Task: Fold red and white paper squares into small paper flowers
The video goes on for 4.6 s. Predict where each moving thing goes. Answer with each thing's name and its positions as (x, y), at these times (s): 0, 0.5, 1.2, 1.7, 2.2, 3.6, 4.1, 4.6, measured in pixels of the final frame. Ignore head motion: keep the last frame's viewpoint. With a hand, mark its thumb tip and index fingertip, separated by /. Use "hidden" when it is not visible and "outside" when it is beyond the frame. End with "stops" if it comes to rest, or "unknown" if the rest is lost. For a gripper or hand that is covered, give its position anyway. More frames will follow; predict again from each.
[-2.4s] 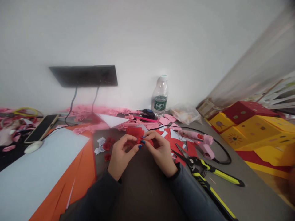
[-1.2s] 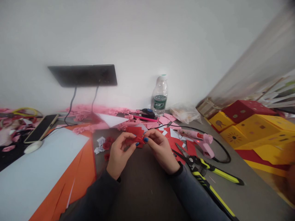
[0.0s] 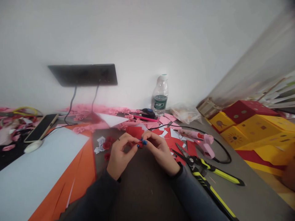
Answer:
left hand: (137, 144)/(140, 144) (139, 145)/(140, 144) (139, 144)/(139, 145) (138, 142)/(137, 142) (137, 142)/(137, 141) (140, 143)/(139, 143) (137, 141)/(137, 141) (137, 142)/(133, 140)
right hand: (143, 140)/(143, 143) (142, 141)/(143, 142) (142, 140)/(142, 143) (143, 139)/(142, 140) (142, 139)/(140, 138) (143, 139)/(143, 141) (142, 141)/(137, 141) (141, 141)/(137, 142)

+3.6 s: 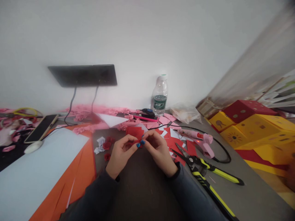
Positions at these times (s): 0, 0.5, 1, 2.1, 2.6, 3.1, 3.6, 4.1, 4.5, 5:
left hand: (140, 143)/(139, 143) (136, 141)/(136, 141) (136, 142)/(133, 140) (137, 143)/(137, 142) (139, 145)/(138, 141) (138, 142)/(138, 141) (137, 142)/(138, 143) stops
right hand: (142, 139)/(143, 141) (142, 142)/(136, 141) (140, 141)/(137, 142) (142, 142)/(137, 144) (142, 140)/(142, 143) (142, 139)/(142, 142) (143, 138)/(142, 140) (142, 141)/(137, 141) (141, 141)/(139, 140) (140, 140)/(139, 139)

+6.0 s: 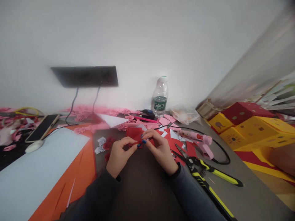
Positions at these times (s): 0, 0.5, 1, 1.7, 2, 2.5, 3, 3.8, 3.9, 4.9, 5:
small folded red paper: (141, 142) (140, 148) (140, 149) (139, 144) (138, 144) (141, 141) (140, 139) (140, 141) stops
left hand: (137, 144)/(139, 146) (140, 147)/(143, 149) (142, 148)/(142, 147) (134, 145)/(133, 149) (134, 144)/(131, 139) (137, 144)/(140, 142) (136, 143)/(138, 138) (137, 142)/(139, 145) (138, 142)/(139, 144) (137, 143)/(137, 141) (136, 143)/(134, 138)
right hand: (143, 139)/(143, 140) (141, 145)/(141, 140) (142, 151)/(140, 139) (142, 142)/(139, 143) (139, 145)/(140, 144) (144, 137)/(145, 142) (144, 137)/(144, 139) (141, 140)/(142, 142) (141, 140)/(142, 142) (144, 144)/(142, 144) (143, 144)/(142, 144)

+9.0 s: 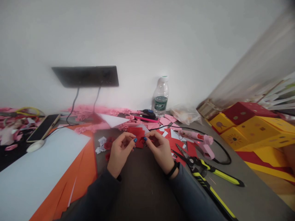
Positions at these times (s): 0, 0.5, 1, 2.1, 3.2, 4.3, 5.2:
right hand: (145, 138)/(145, 139) (142, 139)/(143, 141) (140, 140)/(142, 141) (139, 141)/(141, 142) (142, 138)/(143, 138) (142, 142)/(141, 142) (142, 139)/(142, 140)

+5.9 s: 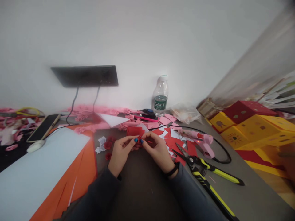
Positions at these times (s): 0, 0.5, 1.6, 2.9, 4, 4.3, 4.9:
right hand: (140, 140)/(142, 140) (142, 139)/(142, 139) (142, 143)/(139, 146) (143, 139)/(142, 141) (144, 139)/(143, 138) stops

